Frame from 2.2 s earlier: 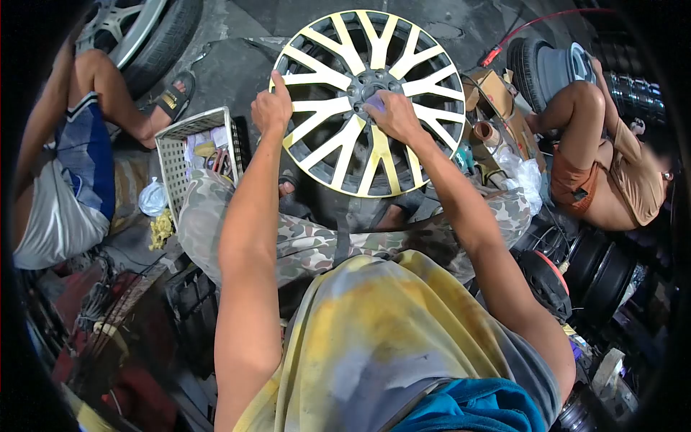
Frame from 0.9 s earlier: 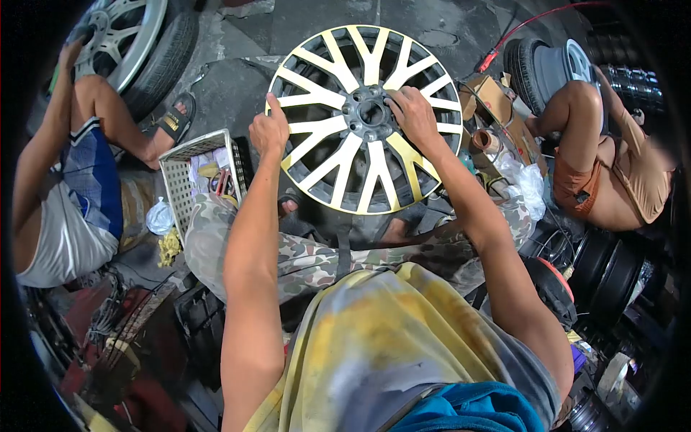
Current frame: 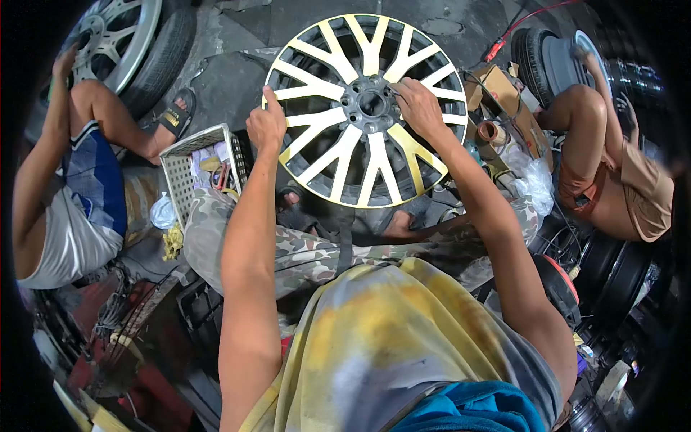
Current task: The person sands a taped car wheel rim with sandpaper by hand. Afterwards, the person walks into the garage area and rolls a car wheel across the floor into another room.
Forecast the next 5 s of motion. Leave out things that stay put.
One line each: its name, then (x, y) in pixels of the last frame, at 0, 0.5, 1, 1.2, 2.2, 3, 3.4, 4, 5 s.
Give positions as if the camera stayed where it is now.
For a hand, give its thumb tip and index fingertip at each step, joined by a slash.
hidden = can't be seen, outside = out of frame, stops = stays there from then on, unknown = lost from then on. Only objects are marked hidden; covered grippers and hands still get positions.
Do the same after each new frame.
yellow-taped car wheel rim: (368, 107) (368, 108) (369, 107) (368, 107) (368, 107) (376, 110) (383, 115) (382, 109) (375, 119)
purple sandpaper piece: (396, 89) (394, 86) (388, 86) (390, 88) (392, 89) (459, 130) (431, 179) (450, 139) (396, 174)
left hand: (269, 84)/(264, 110) (269, 84)/(265, 111) (269, 84)/(264, 109) (268, 84)/(263, 109) (267, 84)/(263, 110) (270, 87)/(259, 96) (310, 101)/(298, 99) (330, 123)/(311, 128) (407, 185)/(404, 176)
right hand: (397, 95)/(391, 84) (396, 89)/(389, 84) (393, 92)/(387, 80) (395, 94)/(389, 84) (395, 92)/(393, 88) (456, 126)/(456, 125) (427, 181)/(422, 179) (450, 134)/(455, 135) (404, 174)/(407, 164)

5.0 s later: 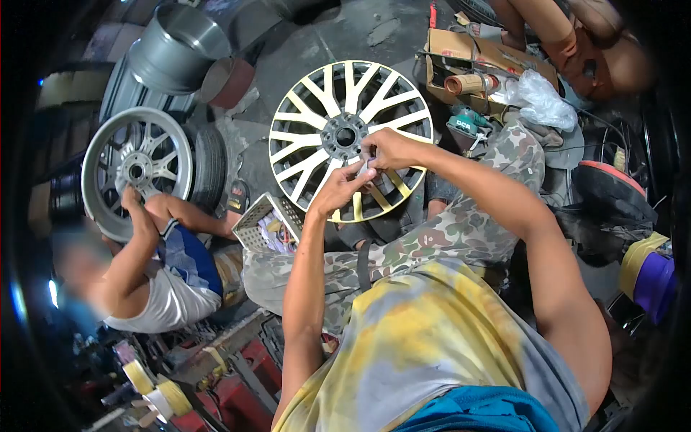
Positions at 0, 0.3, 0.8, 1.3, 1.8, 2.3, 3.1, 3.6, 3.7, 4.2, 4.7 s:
purple sandpaper piece: (365, 167) (341, 131) (343, 111) (342, 111) (341, 106) (342, 109) (360, 108) (358, 112) (359, 109) (362, 109) (379, 118)
left hand: (372, 171)/(377, 166) (347, 133)/(348, 129) (350, 115)/(344, 108) (349, 112)/(344, 103) (346, 110)/(344, 103) (345, 111)/(345, 117) (360, 113)/(362, 106) (357, 114)/(359, 113) (357, 109)/(357, 113) (362, 106)/(360, 112) (375, 119)/(378, 117)
right hand: (370, 164)/(372, 156) (371, 92)/(380, 87) (381, 74)/(388, 69) stops

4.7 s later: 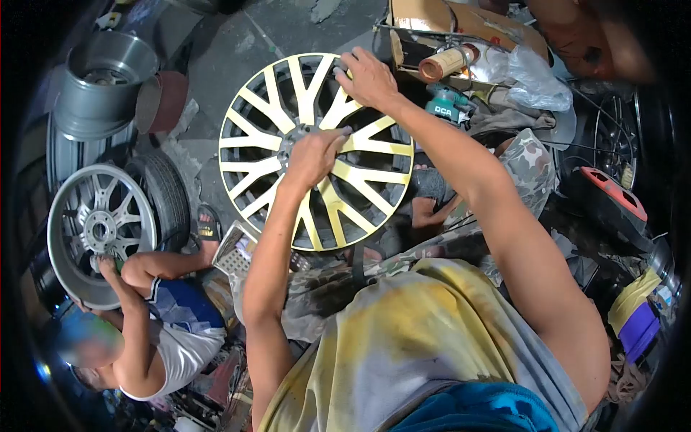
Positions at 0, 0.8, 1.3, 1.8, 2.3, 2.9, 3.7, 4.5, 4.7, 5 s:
yellow-taped car wheel rim: (313, 151) (314, 152) (313, 152) (314, 151) (314, 150) (316, 151) (306, 154) (299, 156) (304, 159) (288, 176)
purple sandpaper piece: (344, 132) (343, 133) (340, 130) (333, 156) (354, 156) (356, 161) (274, 138) (237, 189) (253, 195) (300, 205)
left hand: (341, 136)/(344, 129) (335, 141)/(341, 131) (341, 131)/(342, 129) (332, 156)/(335, 155) (344, 160)/(343, 158) (357, 163)/(350, 163) (284, 155)/(278, 158) (232, 181)/(230, 184) (249, 185)/(250, 189) (295, 201)/(300, 203)
right hand: (338, 68)/(346, 58) (338, 72)/(344, 60) (337, 71)/(344, 61) (337, 71)/(343, 60) (338, 72)/(344, 60) (339, 69)/(346, 57) (335, 71)/(344, 61) (330, 72)/(342, 67) (332, 74)/(344, 65) (336, 144)/(340, 136)

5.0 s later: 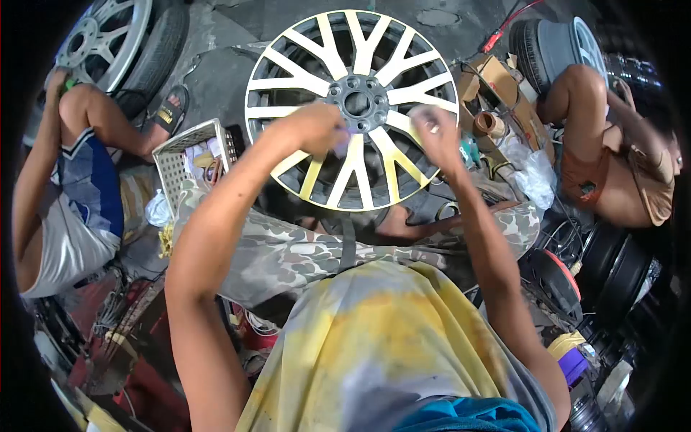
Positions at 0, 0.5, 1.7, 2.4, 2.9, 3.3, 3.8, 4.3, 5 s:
purple sandpaper piece: (341, 140) (405, 180) (389, 158) (436, 139) (445, 148) (443, 129) (438, 105) (397, 100) (390, 92)
left hand: (343, 133)/(338, 139) (338, 142)/(318, 112) (385, 144)/(378, 142) (426, 122)/(419, 123) (432, 127)/(427, 124) (431, 105)/(427, 99) (425, 89)/(414, 88) (298, 61)/(284, 53) (299, 62)/(285, 53)
right hand: (412, 117)/(414, 114) (400, 190)/(395, 179) (394, 157)/(392, 148) (441, 146)/(444, 120) (446, 144)/(460, 142) (448, 126)/(444, 115) (437, 87)/(429, 81) (389, 100)/(400, 100) (383, 93)/(394, 90)

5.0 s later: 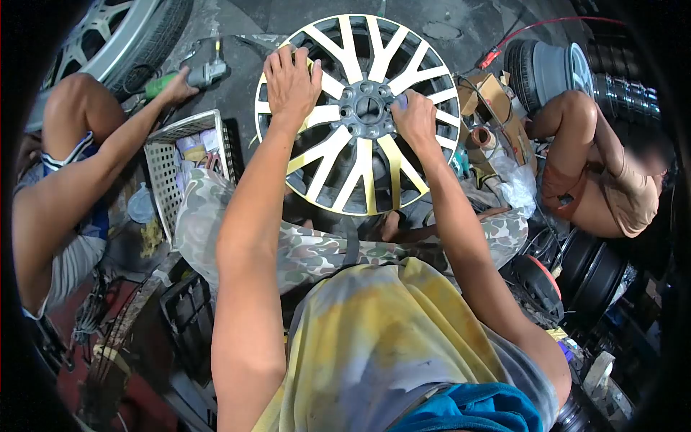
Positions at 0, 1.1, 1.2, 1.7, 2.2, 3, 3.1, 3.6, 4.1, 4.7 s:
purple sandpaper piece: (402, 102) (407, 96) (430, 95) (397, 97) (399, 98) (412, 103) (401, 96) (394, 115) (379, 120) (367, 125)
right hand: (395, 102)/(405, 100) (401, 94)/(409, 93) (423, 90)/(428, 93) (394, 97)/(400, 94) (393, 97)/(400, 93) (406, 100)/(412, 100) (396, 95)/(403, 94) (396, 119)/(397, 113) (384, 135)/(382, 131) (370, 135)/(372, 127)

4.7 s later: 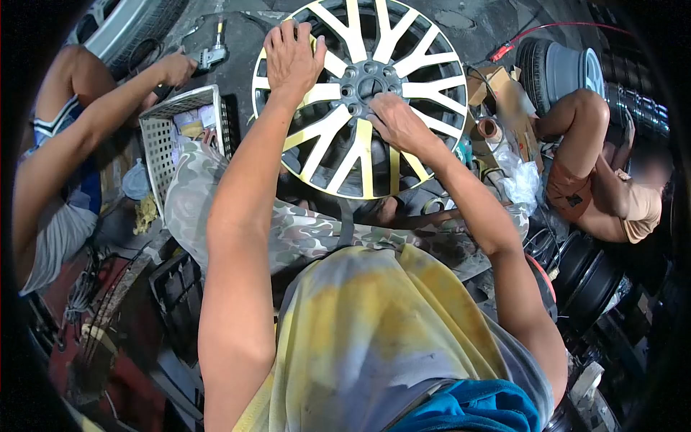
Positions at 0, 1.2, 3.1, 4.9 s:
purple sandpaper piece: (370, 105) (430, 134) hidden hidden
left hand: (322, 36)/(308, 24) (411, 132)/(407, 125) unknown
right hand: (373, 115)/(376, 107) (440, 137)/(440, 123) (546, 260)/(536, 259) unknown

